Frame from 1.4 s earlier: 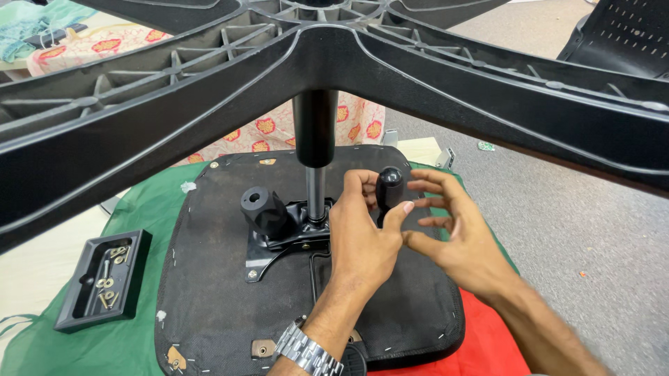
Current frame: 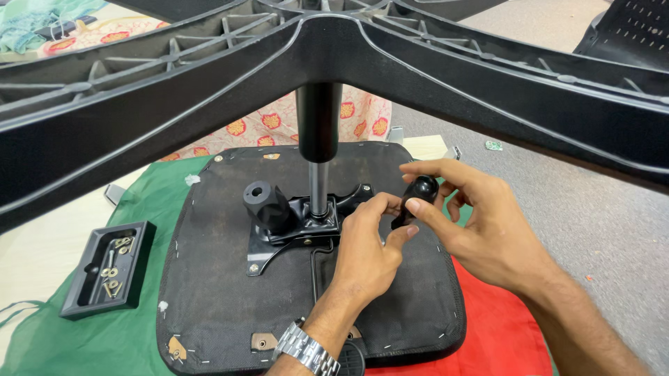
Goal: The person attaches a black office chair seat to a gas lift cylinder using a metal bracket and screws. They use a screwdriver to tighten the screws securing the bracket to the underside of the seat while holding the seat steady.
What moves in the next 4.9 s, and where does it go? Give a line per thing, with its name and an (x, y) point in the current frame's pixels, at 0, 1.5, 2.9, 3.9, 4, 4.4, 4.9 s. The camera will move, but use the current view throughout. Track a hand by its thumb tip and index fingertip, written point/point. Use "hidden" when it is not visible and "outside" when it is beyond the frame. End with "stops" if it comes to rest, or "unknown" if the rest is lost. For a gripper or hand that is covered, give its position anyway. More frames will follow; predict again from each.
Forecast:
black-handled screwdriver: (414, 203) (404, 206) (408, 213) (406, 217) (407, 216) (414, 209) (410, 196)
left hand: (417, 229)/(403, 209) (405, 229)/(395, 212) (406, 237)/(391, 221) (410, 238)/(391, 219) (406, 236)/(394, 217) (413, 242)/(394, 214) (410, 230)/(396, 211)
right hand: (409, 207)/(403, 173) (407, 215)/(405, 180) (394, 218)/(409, 185) (397, 193)/(441, 209) (395, 194)/(427, 184) (397, 211)/(442, 210) (396, 206)/(413, 192)

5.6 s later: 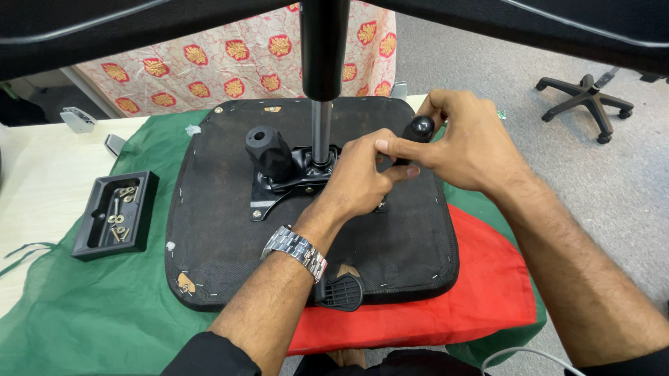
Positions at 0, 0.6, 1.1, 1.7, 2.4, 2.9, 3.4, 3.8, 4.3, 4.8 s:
black-handled screwdriver: (410, 139) (408, 130) (404, 132) (399, 159) (404, 149) (402, 151) (407, 160) (413, 145) (421, 140) (408, 142)
left hand: (418, 169)/(400, 158) (415, 163)/(404, 152) (409, 169)/(402, 153) (418, 102)/(409, 106) (420, 96)/(429, 110) (411, 108)/(427, 98) (437, 121)/(426, 118) (416, 105)/(425, 121) (454, 135)/(423, 120) (427, 113)/(412, 99)
right hand: (388, 145)/(424, 133) (394, 140)/(398, 114) (397, 144)/(398, 116) (382, 132)/(409, 131) (384, 181)/(396, 170) (386, 180)/(393, 181) (386, 188)/(401, 182) (396, 172)/(399, 165) (395, 170)/(411, 157) (393, 174)/(409, 163)

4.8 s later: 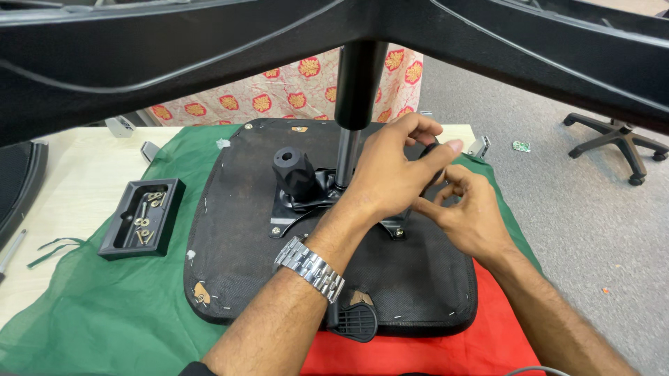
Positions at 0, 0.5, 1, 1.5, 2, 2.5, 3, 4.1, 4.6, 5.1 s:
black-handled screwdriver: (431, 175) (427, 176) (419, 184) (415, 175) (420, 176) (428, 176) (428, 175) (421, 166) (417, 164) (410, 162)
left hand: (453, 151)/(437, 135) (434, 148)/(426, 141) (438, 151)/(439, 143) (429, 140)/(432, 144) (430, 146)/(429, 140) (437, 148)/(435, 143) (444, 160)/(443, 140) (449, 158)/(434, 141) (448, 158)/(439, 144) (433, 152)/(419, 135)
right hand: (413, 205)/(430, 195) (407, 205)/(416, 192) (403, 211)/(404, 202) (408, 200)/(411, 189) (404, 200)/(407, 187) (409, 204)/(413, 185) (412, 206)/(422, 198) (409, 196)/(420, 182) (407, 206)/(422, 194) (402, 203)/(417, 187)

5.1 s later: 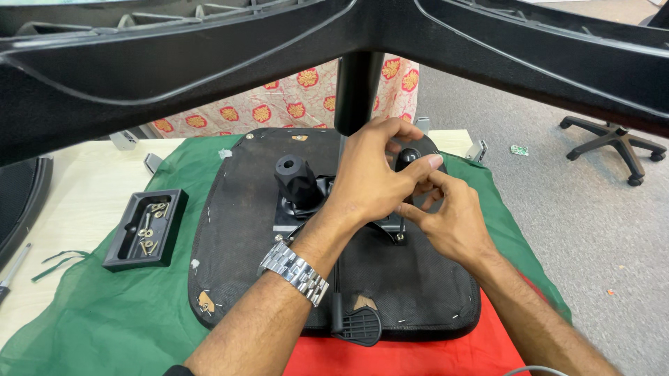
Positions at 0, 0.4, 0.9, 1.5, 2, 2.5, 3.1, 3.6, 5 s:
black-handled screwdriver: (407, 170) (412, 179) (429, 182) (448, 190) (448, 190) (445, 199) (441, 198) (445, 190) (428, 178)
left hand: (427, 161)/(414, 145) (438, 166)/(418, 149) (435, 161)/(418, 159) (367, 278)/(369, 247) (364, 273)/(366, 249) (364, 272)/(366, 249) (365, 272)/(366, 249) (367, 271)/(367, 250) (459, 173)/(450, 153)
right hand: (400, 211)/(414, 195) (396, 216)/(412, 207) (410, 200)/(416, 197) (423, 204)/(426, 202) (421, 203)/(429, 200) (408, 212)/(433, 216) (416, 217)/(412, 209) (409, 211)/(424, 208) (415, 210)/(421, 204)

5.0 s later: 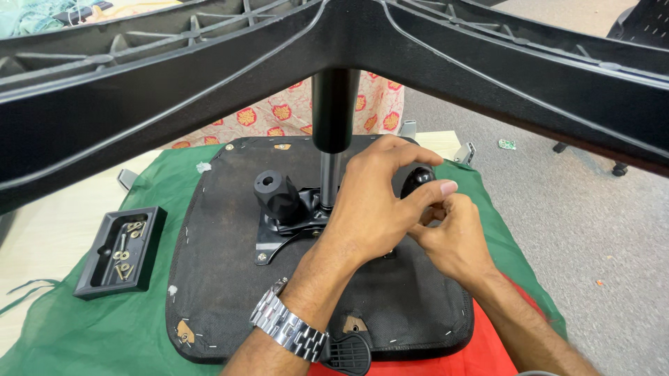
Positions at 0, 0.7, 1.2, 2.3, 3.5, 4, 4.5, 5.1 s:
black-handled screwdriver: (414, 189) (404, 188) (397, 184) (407, 185) (405, 187) (398, 189) (401, 185) (404, 185)
left hand: (445, 187)/(435, 165) (430, 184)/(420, 167) (427, 182)/(400, 162) (422, 186)/(420, 159) (420, 193)/(412, 167) (420, 190)/(412, 169) (419, 189)/(405, 164) (422, 186)/(416, 164)
right hand: (403, 221)/(408, 214) (396, 227)/(402, 217) (395, 223)/(401, 212) (399, 225)/(396, 207) (393, 227)/(395, 216) stops

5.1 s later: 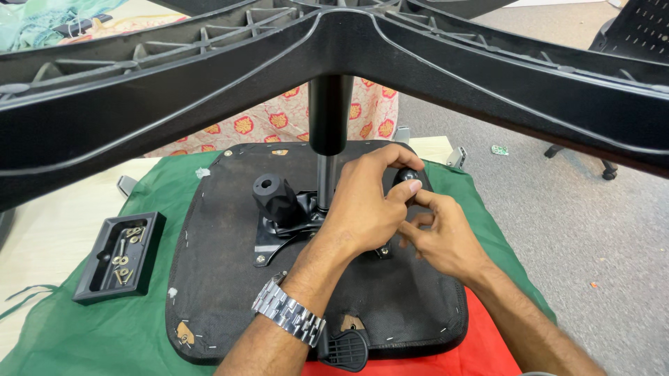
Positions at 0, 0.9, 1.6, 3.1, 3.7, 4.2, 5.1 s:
black-handled screwdriver: (403, 186) (410, 192) (390, 184) (431, 212) (428, 209) (425, 209) (412, 209)
left hand: (421, 186)/(415, 165) (425, 182)/(419, 170) (421, 182)/(399, 162) (300, 267)/(289, 258) (300, 278)/(287, 264) stops
right hand: (392, 223)/(395, 220) (393, 225)/(397, 218) (387, 221)/(399, 210) (433, 220)/(432, 194) (429, 215)/(430, 190) (420, 205)/(429, 187) (409, 215)/(422, 193)

